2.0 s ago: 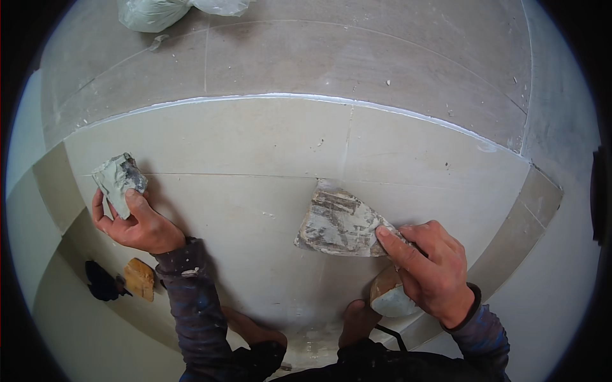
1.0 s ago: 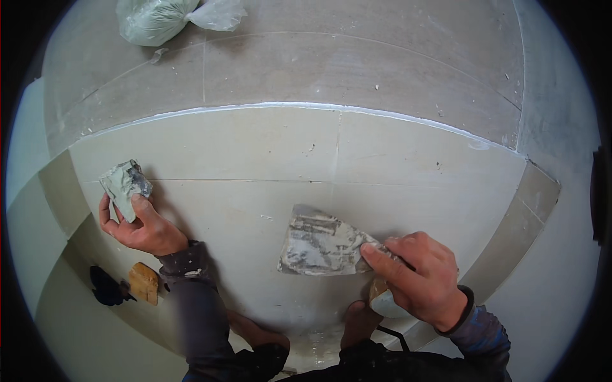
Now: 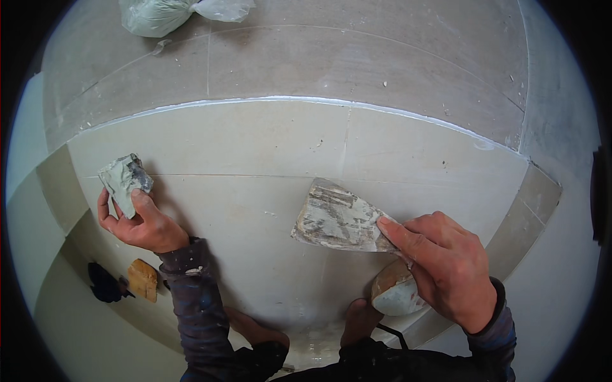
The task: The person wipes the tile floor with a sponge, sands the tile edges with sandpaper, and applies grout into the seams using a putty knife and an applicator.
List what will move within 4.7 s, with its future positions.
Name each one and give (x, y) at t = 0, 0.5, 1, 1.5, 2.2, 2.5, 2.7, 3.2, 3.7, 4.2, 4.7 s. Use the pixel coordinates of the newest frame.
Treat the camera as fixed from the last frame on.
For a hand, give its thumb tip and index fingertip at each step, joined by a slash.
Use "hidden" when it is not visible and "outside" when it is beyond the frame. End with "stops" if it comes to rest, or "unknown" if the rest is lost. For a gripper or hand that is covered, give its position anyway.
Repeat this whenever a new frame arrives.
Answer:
putty knife with yellow-green handle: (368, 229) (365, 230) (427, 193) (446, 200) (453, 204) stops
small grout-covered applicator: (125, 180) (130, 181) (131, 180) (128, 181) (387, 205) (344, 160) (352, 153) (330, 171) (341, 198) (303, 234) (340, 212)
left hand: (128, 190)/(104, 186) (138, 189)/(108, 187) (139, 189)/(109, 187) (135, 191)/(105, 189) (366, 242)/(295, 170) (187, 203)/(138, 182) (140, 204)/(107, 196) (138, 204)/(114, 194) (141, 203)/(119, 192) stops
right hand: (415, 257)/(387, 221) (400, 257)/(386, 233) (443, 223)/(447, 183) (460, 225)/(468, 197) (392, 234)/(389, 190) (376, 184)/(361, 167) (383, 181)/(370, 164) (355, 204)/(341, 163) (369, 216)/(348, 187) (322, 243)/(304, 222) (337, 248)/(328, 227)

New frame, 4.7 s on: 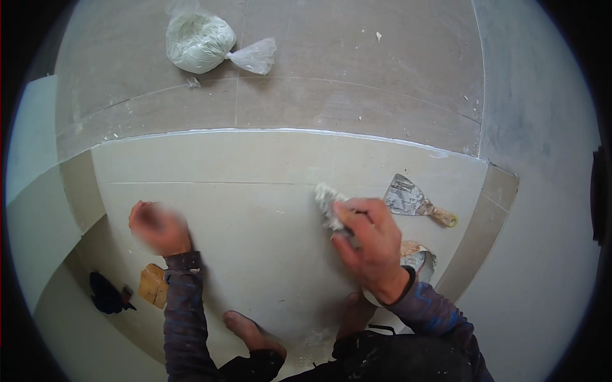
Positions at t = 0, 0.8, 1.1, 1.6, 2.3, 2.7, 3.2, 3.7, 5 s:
putty knife with yellow-green handle: (420, 203) (420, 203) (414, 197) (303, 246) (201, 290) (207, 282) (203, 282) (203, 279) (202, 269)
small grout-covered applicator: (334, 209) (430, 252) (465, 246) (444, 214) (452, 223) (476, 172) (475, 187) (425, 188) (258, 179)
left hand: (161, 213)/(143, 201) (320, 208)/(340, 189) (409, 206)/(430, 198) (298, 251)/(324, 235) (201, 295)/(206, 274) (208, 287)/(207, 274) (204, 286)/(203, 274) (205, 281)/(203, 270) (208, 272)/(202, 257)
right hand: (333, 237)/(326, 218) (432, 265)/(430, 245) (461, 254)/(463, 242) (445, 224)/(448, 218) (457, 231)/(459, 228) (484, 183)/(482, 180) (474, 193)/(478, 191) (422, 199)/(428, 193) (272, 193)/(262, 169)

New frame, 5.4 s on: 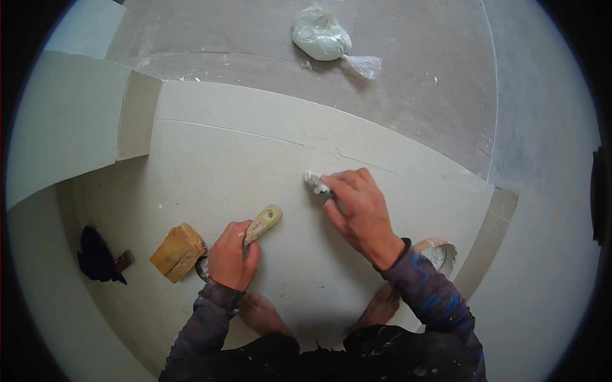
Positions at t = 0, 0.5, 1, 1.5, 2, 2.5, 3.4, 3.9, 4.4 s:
putty knife with yellow-green handle: (249, 236) (250, 233) (238, 228) (235, 230) (230, 233) (231, 232) (214, 229) (207, 226) (203, 227)
small grout-covered applicator: (319, 185) (356, 155) (354, 173) (372, 177) (371, 184) (296, 215) (277, 200) (309, 163) (268, 132)
left hand: (253, 242)/(253, 225) (253, 239)/(253, 223) (241, 234)/(237, 224) (238, 237)/(236, 225) (235, 241)/(233, 229) (232, 240)/(231, 228) (222, 236)/(219, 226) (213, 233)/(212, 221) (209, 234)/(209, 222)
right hand: (338, 191)/(332, 171) (362, 172)/(360, 153) (362, 184)/(355, 167) (382, 184)/(370, 175) (381, 189)/(368, 173) (316, 221)/(309, 195) (293, 205)/(291, 189) (317, 173)/(322, 156) (273, 150)/(274, 143)

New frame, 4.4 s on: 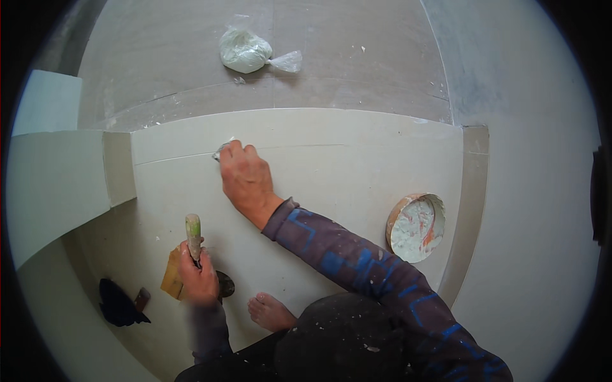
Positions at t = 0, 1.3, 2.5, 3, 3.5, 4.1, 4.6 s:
putty knife with yellow-green handle: (195, 246) (262, 238) (268, 239) (222, 321) (231, 329) (237, 342) (232, 342)
small grout-covered applicator: (223, 151) (431, 233) (407, 204) (351, 150) (300, 139) (248, 168) (253, 162)
left hand: (201, 251)/(200, 241) (269, 239)/(265, 234) (278, 247)/(281, 236) (228, 320)/(225, 308) (235, 327)/(232, 319) (238, 342)/(233, 332) (235, 343)/(228, 332)
right hand: (232, 164)/(230, 158) (429, 233)/(428, 226) (414, 205)/(406, 196) (358, 149)/(349, 142) (304, 143)/(297, 135) (265, 161)/(250, 159) (273, 162)/(253, 156)

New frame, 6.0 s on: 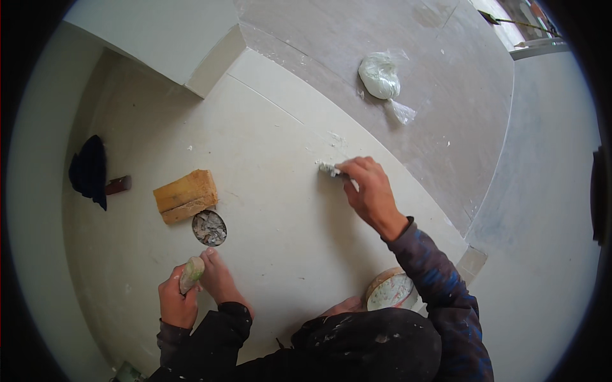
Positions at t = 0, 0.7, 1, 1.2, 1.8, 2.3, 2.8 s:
small grout-covered applicator: (331, 170) (290, 113) (287, 110) (289, 110) (292, 99) (272, 77) (279, 110)
right hand: (348, 177)/(338, 165) (303, 126)/(297, 120) (306, 115)/(293, 111) (312, 113)/(295, 109) (301, 120)/(298, 112) (290, 81)/(280, 79) (289, 119)/(281, 111)

